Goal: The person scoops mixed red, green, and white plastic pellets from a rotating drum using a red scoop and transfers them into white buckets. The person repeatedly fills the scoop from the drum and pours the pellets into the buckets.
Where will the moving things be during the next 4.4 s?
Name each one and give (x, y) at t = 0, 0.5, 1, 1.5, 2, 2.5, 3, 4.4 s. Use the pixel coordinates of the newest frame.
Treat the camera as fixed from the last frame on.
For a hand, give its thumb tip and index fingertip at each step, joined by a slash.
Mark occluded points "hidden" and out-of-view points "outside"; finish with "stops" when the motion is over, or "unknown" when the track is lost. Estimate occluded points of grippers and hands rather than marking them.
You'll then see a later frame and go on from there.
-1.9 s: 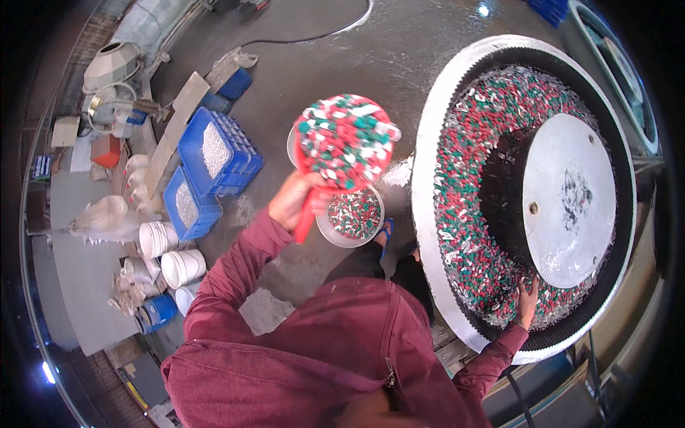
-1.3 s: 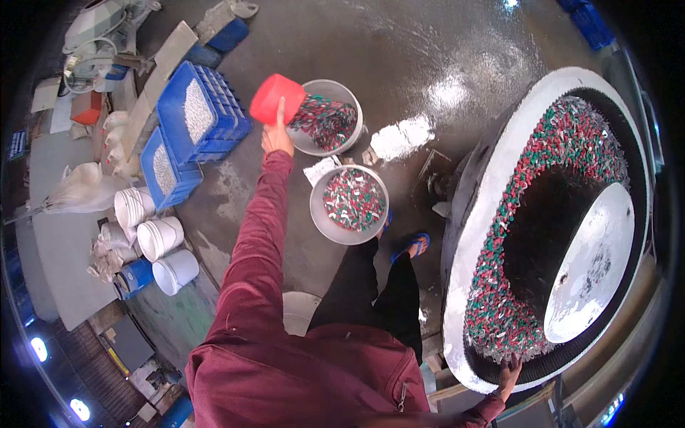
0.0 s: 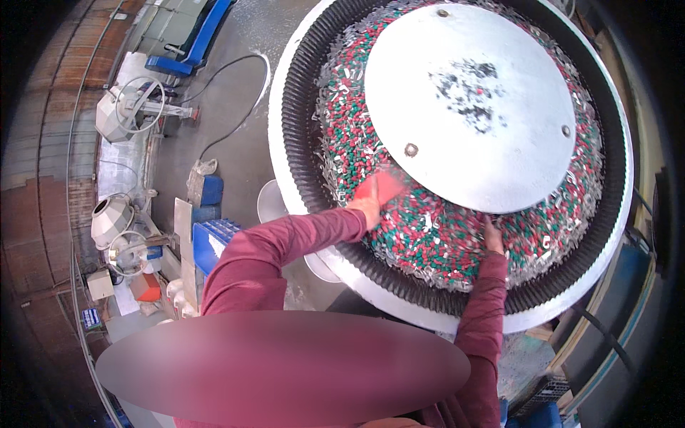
red plastic scoop: (379, 187) (428, 247) (357, 250) (200, 235) (222, 220) (196, 196) (333, 98) (262, 234)
left hand: (371, 213)/(368, 177) (409, 253)/(416, 220) (327, 275)/(339, 241) (204, 255)/(209, 255) (235, 235)/(221, 219) (203, 212)/(182, 209) (324, 105)/(331, 76) (256, 264)/(260, 264)
right hand: (477, 220)/(480, 216) (499, 251)/(496, 239) (537, 250)/(537, 246) (511, 231)/(508, 240) (533, 268)/(533, 271) (528, 274)/(529, 277) (541, 219)/(550, 215) (514, 240)/(527, 214)

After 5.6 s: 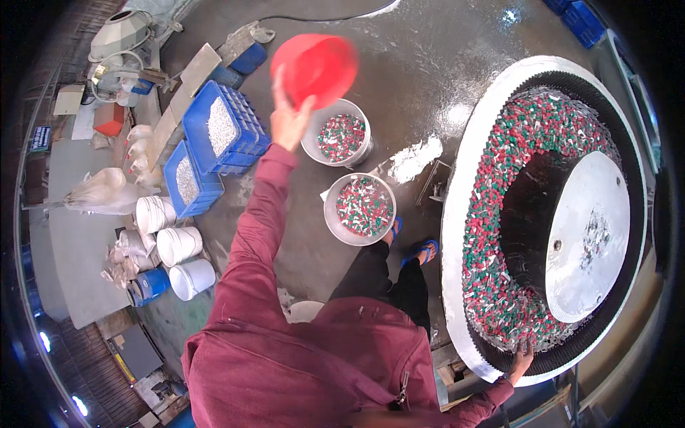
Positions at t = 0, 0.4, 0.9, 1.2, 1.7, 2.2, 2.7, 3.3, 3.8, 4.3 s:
red plastic scoop: (314, 71) (536, 126) (479, 234) (484, 280) (500, 291) (341, 138) (300, 111) (355, 74) (520, 142) (477, 257)
left hand: (310, 102)/(277, 67) (523, 118)/(554, 104) (461, 247)/(477, 214) (480, 287)/(477, 272) (476, 293)/(484, 283) (317, 175)/(325, 177) (300, 135)/(298, 106) (338, 106)/(313, 66) (509, 142)/(533, 130) (469, 269)/(464, 242)
right hand: (521, 344)/(528, 338) (530, 316)/(542, 315) (493, 285)/(495, 283) (514, 295)/(506, 293) (516, 339)/(527, 333) (522, 321)/(531, 315) (515, 368)/(524, 364) (511, 363)/(515, 360) (529, 318)/(532, 321) (507, 284)/(500, 284)

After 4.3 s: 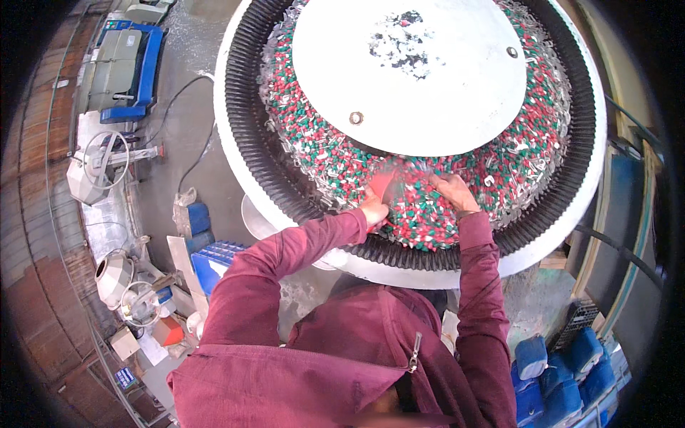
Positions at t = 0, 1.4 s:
red plastic scoop: (385, 190) (197, 256)
left hand: (384, 208)/(365, 194) (208, 267)/(188, 269)
right hand: (429, 177)/(437, 179) (490, 180)/(502, 150)

